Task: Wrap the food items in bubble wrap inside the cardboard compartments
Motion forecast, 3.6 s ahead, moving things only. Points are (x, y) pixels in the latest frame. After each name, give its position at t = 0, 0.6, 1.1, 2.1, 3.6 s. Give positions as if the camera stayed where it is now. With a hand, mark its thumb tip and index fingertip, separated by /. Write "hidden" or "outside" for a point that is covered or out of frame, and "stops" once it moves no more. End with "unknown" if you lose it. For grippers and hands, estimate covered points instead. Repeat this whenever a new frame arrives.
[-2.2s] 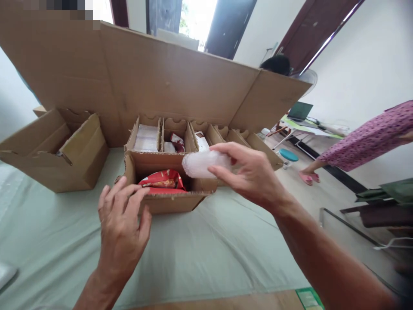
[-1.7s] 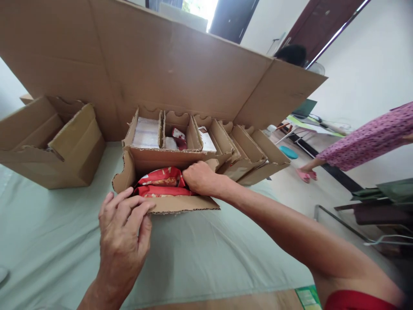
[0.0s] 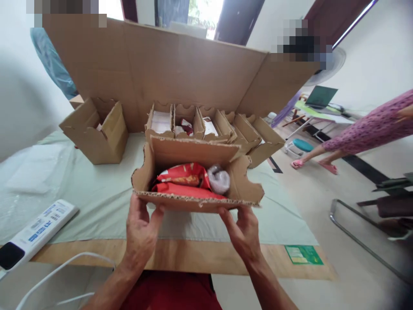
cardboard box with red snack packets: (195, 179) (148, 184) (111, 172) (130, 138) (129, 129)
cardboard box with red and white snack packets: (98, 131) (98, 131) (98, 131) (98, 131) (88, 156)
left hand: (158, 194)/(146, 183) (136, 220)/(112, 204) (137, 217)/(102, 202) (151, 167)/(130, 152) (69, 222)/(66, 211)
right hand: (215, 198)/(217, 194) (183, 185)/(181, 171) (145, 156)/(143, 135) (153, 179)/(148, 170) (105, 170)/(100, 172)

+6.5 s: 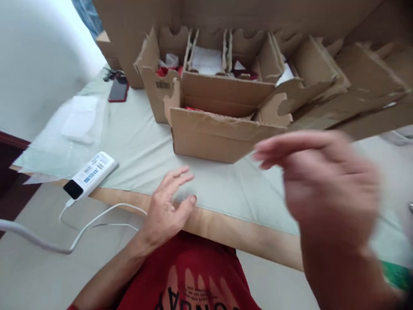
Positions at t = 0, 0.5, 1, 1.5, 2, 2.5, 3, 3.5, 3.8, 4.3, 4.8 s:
bubble wrap sheet: (80, 119) (80, 119) (54, 135) (192, 171) (206, 182) (199, 182) (211, 182) (207, 191) (191, 196) (201, 195) (202, 194)
left hand: (187, 193)/(189, 173) (178, 189)/(183, 176) (175, 188)/(178, 176) (165, 181)/(165, 169) (167, 179)/(161, 172) (174, 182)/(169, 174) (172, 194)/(162, 171) (167, 204)/(165, 194) unknown
right hand: (248, 158)/(236, 154) (102, 131)/(95, 135) (90, 143)/(79, 141) (232, 203)/(225, 195) (255, 225)/(249, 210) (234, 203)/(226, 199) (253, 176)/(248, 183) (282, 183)/(291, 173) (259, 191)/(266, 175) (268, 197)/(266, 181) (223, 197)/(220, 180)

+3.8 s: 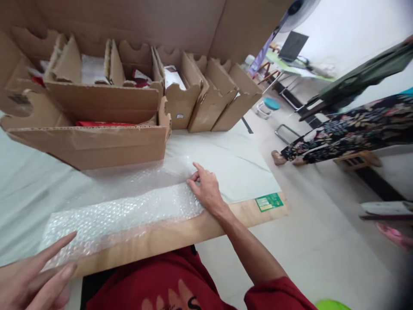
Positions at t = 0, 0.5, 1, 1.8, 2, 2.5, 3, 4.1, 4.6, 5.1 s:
cardboard box with red and white snack packets: (100, 131) (100, 131) (100, 131) (113, 132) (121, 132) (120, 127) stops
bubble wrap sheet: (123, 215) (132, 209) (131, 208) (146, 205) (146, 205) (133, 206) (138, 207) (148, 211) (147, 207) (147, 206)
right hand: (189, 180)/(190, 164) (196, 182)/(192, 170) (157, 200)/(151, 184) (156, 155)/(157, 142) (162, 151)/(162, 141) (151, 199)/(145, 180) (198, 203)/(192, 185) (213, 204)/(211, 201) (203, 202)/(205, 190) (201, 198)/(203, 180)

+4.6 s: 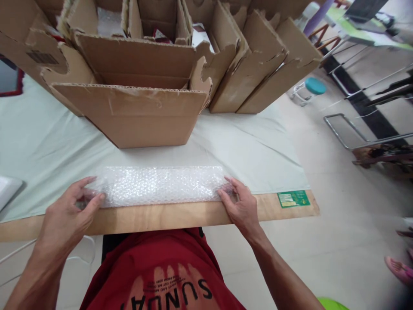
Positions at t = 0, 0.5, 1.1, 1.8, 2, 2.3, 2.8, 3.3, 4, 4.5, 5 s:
bubble wrap sheet: (163, 186) (163, 185) (160, 195) (162, 216) (167, 225) (162, 243) (147, 192) (150, 187) (153, 182) (149, 181) (149, 177)
left hand: (100, 191)/(94, 178) (105, 187)/(90, 173) (97, 186)/(91, 191) (124, 152)/(129, 144) (144, 159)/(142, 143) (148, 229)/(159, 221) (139, 217)/(130, 192) (141, 210)/(144, 202) (140, 207)/(144, 200) (140, 216)/(146, 208) (140, 195)/(139, 189)
right hand: (220, 189)/(223, 177) (218, 185)/(223, 166) (213, 190)/(214, 192) (194, 251)/(196, 254) (187, 265)/(190, 264) (183, 285)/(176, 269) (171, 188)/(157, 191) (163, 211)/(162, 189) (165, 225)/(154, 203) (167, 207)/(157, 199) (167, 195)/(160, 182)

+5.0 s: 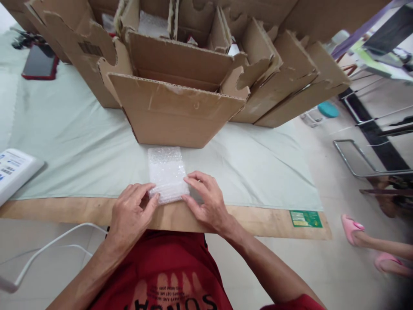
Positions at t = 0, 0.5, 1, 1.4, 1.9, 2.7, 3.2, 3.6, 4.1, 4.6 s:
cardboard box with red and white snack packets: (176, 92) (176, 92) (176, 92) (176, 92) (176, 92) (183, 102) (182, 106) (183, 104) (180, 91) (177, 103)
bubble wrap sheet: (168, 176) (171, 184) (168, 177) (169, 183) (189, 195) outside (157, 93) (148, 113) hidden hidden
left hand: (155, 192)/(155, 187) (155, 203)/(159, 194) (158, 175)/(152, 165) (164, 189)/(165, 175) (179, 198)/(179, 164) (143, 121)/(154, 112) (143, 128)/(155, 118) (142, 125)/(156, 116) (140, 124)/(143, 86) (149, 121)/(133, 99)
right hand: (183, 196)/(178, 182) (180, 193)/(170, 189) (178, 190)/(170, 180) (178, 190)/(172, 181) (186, 201)/(179, 183) (253, 11)/outside (166, 74)/(161, 81) (150, 96)/(149, 104) (143, 91)/(147, 98) (221, 127)/(225, 112)

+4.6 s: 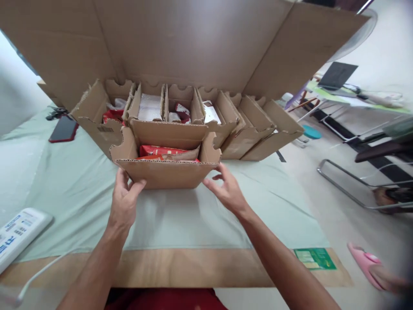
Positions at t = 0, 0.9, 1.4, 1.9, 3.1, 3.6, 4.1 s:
cardboard box with red and white snack packets: (168, 157) (164, 181) (173, 181) (40, 208) (48, 129) (53, 129) (52, 122)
left hand: (144, 177)/(133, 160) (134, 212)/(117, 186) (142, 225)/(126, 197) (88, 267)/(52, 254) (92, 164)/(52, 154) (88, 152)/(31, 148) (93, 156)/(52, 145)
right hand: (204, 177)/(206, 162) (202, 202)/(205, 192) (206, 206)/(210, 193) (106, 170)/(92, 144) (106, 182)/(95, 170) stops

